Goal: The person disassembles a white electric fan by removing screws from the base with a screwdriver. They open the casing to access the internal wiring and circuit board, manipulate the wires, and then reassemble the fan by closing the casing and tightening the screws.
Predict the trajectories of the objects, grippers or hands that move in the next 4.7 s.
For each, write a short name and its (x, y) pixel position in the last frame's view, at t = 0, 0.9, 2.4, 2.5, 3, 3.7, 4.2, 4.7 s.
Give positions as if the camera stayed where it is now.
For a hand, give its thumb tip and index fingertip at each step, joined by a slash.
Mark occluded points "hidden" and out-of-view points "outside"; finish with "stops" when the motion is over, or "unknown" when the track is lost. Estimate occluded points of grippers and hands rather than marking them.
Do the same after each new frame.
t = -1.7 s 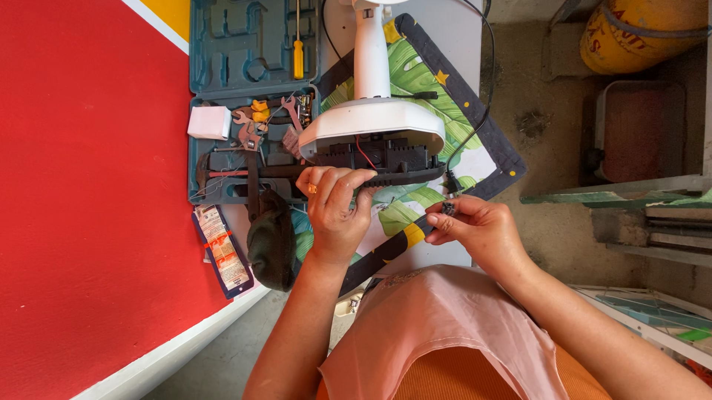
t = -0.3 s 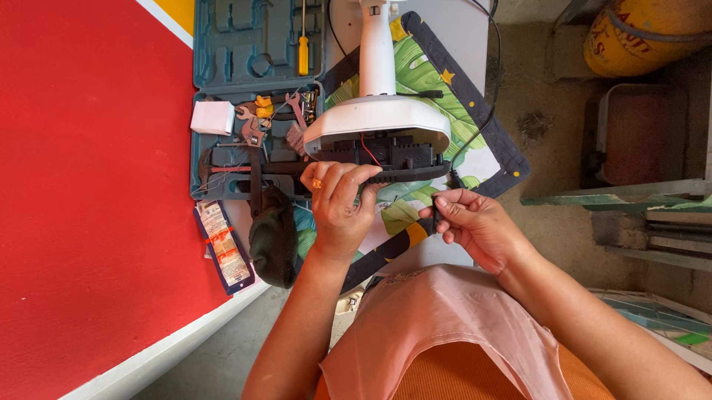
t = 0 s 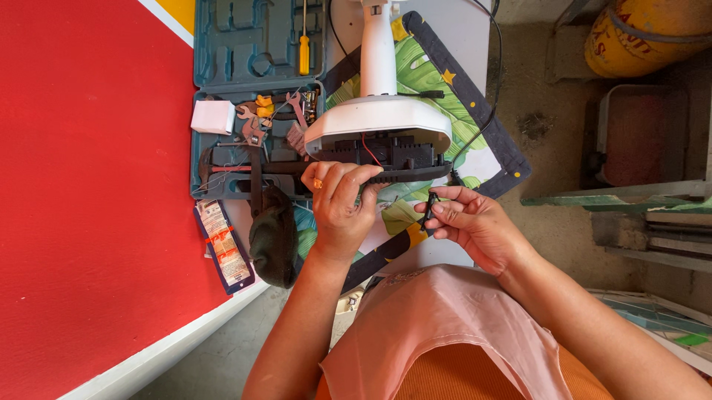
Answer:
white electric fan: (378, 70) (378, 70) (362, 53) (362, 51) (360, 57) (363, 58) (364, 56) (364, 51)
black fan base cover: (384, 167) (385, 167) (381, 188) (381, 187) (383, 176) (382, 174) (383, 186) (383, 186)
small thin black part: (428, 212) (403, 209) hidden hidden hidden hidden hidden hidden
left hand: (370, 182)/(376, 170) (371, 182)/(377, 171) (376, 204)/(381, 201) (374, 206)/(380, 201) (378, 196)/(384, 186) (388, 186)/(396, 184) (387, 207)/(396, 209) (387, 211)/(396, 215)
right hand: (442, 207)/(433, 193) (404, 219)/(404, 209) (380, 126)/(370, 81) (379, 125)/(369, 80) (379, 122)/(368, 80) (354, 123)/(368, 90) (355, 119)/(369, 88) (356, 118)/(369, 85)

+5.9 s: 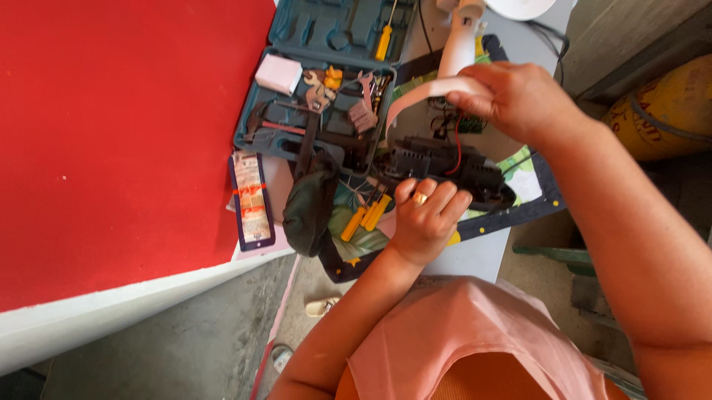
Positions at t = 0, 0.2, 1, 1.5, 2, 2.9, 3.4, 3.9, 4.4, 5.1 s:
white electric fan: (458, 53) (453, 63) (433, 78) hidden hidden (474, 63) (460, 76) (447, 88) (447, 86) (471, 52)
black fan base cover: (445, 176) (448, 173) (447, 157) stops
left hand: (457, 197)/(463, 203) (455, 192)/(464, 196) (476, 146)/(445, 103) (477, 131)/(453, 127) (473, 134)/(457, 96) (477, 137)/(459, 89) (479, 134)/(459, 118) (480, 135)/(457, 138) (476, 137)/(456, 118) (483, 137)/(461, 134)

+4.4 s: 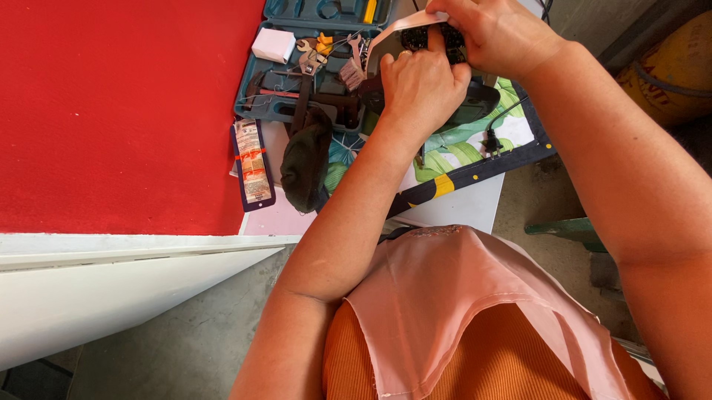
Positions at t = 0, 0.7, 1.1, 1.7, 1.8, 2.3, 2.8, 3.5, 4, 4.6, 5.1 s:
white electric fan: (421, 16) outside outside (428, 1) (426, 1) outside (417, 23) (409, 13) (423, 7) outside outside
black fan base cover: (432, 100) (432, 100) (432, 100) (432, 100) (432, 100) (432, 100) (432, 100) (432, 100) (432, 100) (433, 88) (434, 83)
left hand: (454, 64)/(434, 51) (459, 60)/(440, 63) (461, 58)/(442, 58) (466, 59)/(446, 63) (466, 59)/(446, 63) (466, 60)/(440, 57) (471, 63)/(429, 46) (456, 68)/(428, 40) (460, 65)/(431, 38) (466, 63)/(448, 79) (401, 50)/(393, 41)
right hand: (454, 33)/(439, 13) (432, 32)/(429, 4) (429, 34)/(431, 9) (432, 34)/(439, 14) (432, 32)/(439, 12) (436, 28)/(440, 10) (444, 26)/(443, 17) (437, 12)/(443, 5) (448, 21)/(453, 9) (454, 9)/outside (464, 5)/outside

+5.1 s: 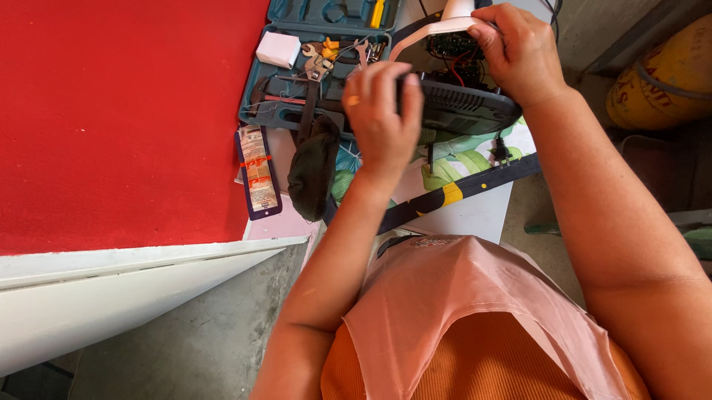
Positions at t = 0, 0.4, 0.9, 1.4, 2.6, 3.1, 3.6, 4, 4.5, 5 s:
white electric fan: (457, 11) (466, 10) (457, 13) (449, 14) outside outside outside outside outside outside
black fan base cover: (447, 109) (454, 107) (446, 115) (444, 117) (452, 94) (467, 71) (485, 60) (481, 57) (472, 63) (463, 76)
left hand: (416, 78)/(408, 68) (418, 66)/(404, 42) (403, 92)/(394, 56) (403, 86)/(394, 59) (454, 79)/(472, 29) (479, 45)/outside (496, 18)/outside (497, 23)/outside (486, 31)/outside (493, 53)/(514, 11)
right hand: (482, 29)/(483, 19) (468, 45)/(475, 26) (463, 40)/(470, 21) (462, 41)/(469, 23) outside outside outside outside outside outside

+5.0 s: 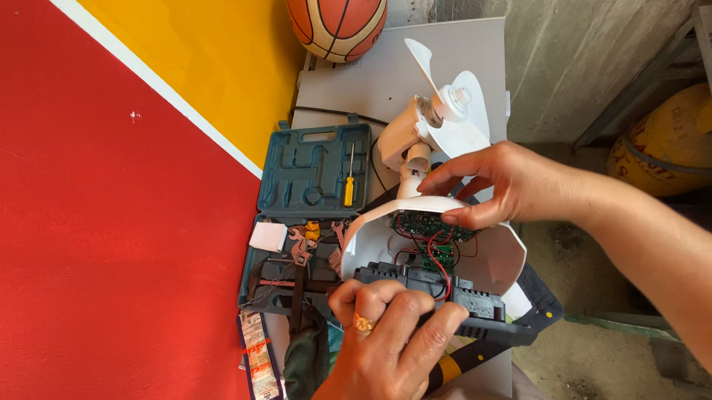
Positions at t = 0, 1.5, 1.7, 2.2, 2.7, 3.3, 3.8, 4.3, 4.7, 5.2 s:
white electric fan: (412, 184) (409, 190) (410, 192) (409, 186) (410, 178) (407, 175) (408, 170) stops
black fan base cover: (434, 306) (430, 307) (430, 307) (430, 300) (436, 297) (433, 291) (439, 291) (439, 291) (438, 292) (439, 297)
left hand: (449, 339)/(455, 310) (429, 333)/(452, 310) (428, 330)/(450, 310) (424, 322)/(446, 298) (427, 317)/(453, 292) (433, 312)/(451, 291) (439, 313)/(460, 286) (430, 312)/(458, 289) (425, 311)/(458, 291) (426, 316)/(457, 297)
right hand: (448, 224)/(423, 194) (456, 235)/(425, 208) (455, 237)/(424, 211) (438, 222)/(433, 192) (443, 218)/(440, 187) (442, 206)/(441, 187) (450, 190)/(449, 181) (449, 189)/(446, 179) stops

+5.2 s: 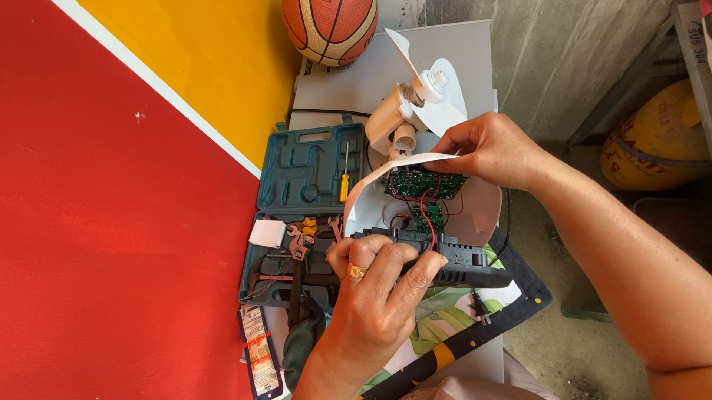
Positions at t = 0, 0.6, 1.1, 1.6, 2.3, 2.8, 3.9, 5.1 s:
white electric fan: (399, 152) (398, 154) (399, 174) (403, 188) (408, 187) (404, 192) (405, 188) (412, 194)
black fan base cover: (424, 260) (421, 261) (419, 275) (421, 280) (423, 285) (425, 278) (424, 296) (416, 263)
left hand: (414, 280)/(439, 257) (412, 283)/(436, 258) (409, 293)/(430, 272) (421, 287)/(433, 276) (433, 290)/(422, 273) (427, 277)/(433, 264) (421, 312)/(432, 324) (414, 267)/(401, 246)
right hand: (435, 169)/(435, 163) (436, 171)/(434, 164) (431, 216)/(416, 191) (432, 242)/(413, 211) (441, 220)/(428, 200) (423, 230)/(412, 208) (418, 225)/(405, 205) (434, 253)/(424, 211)

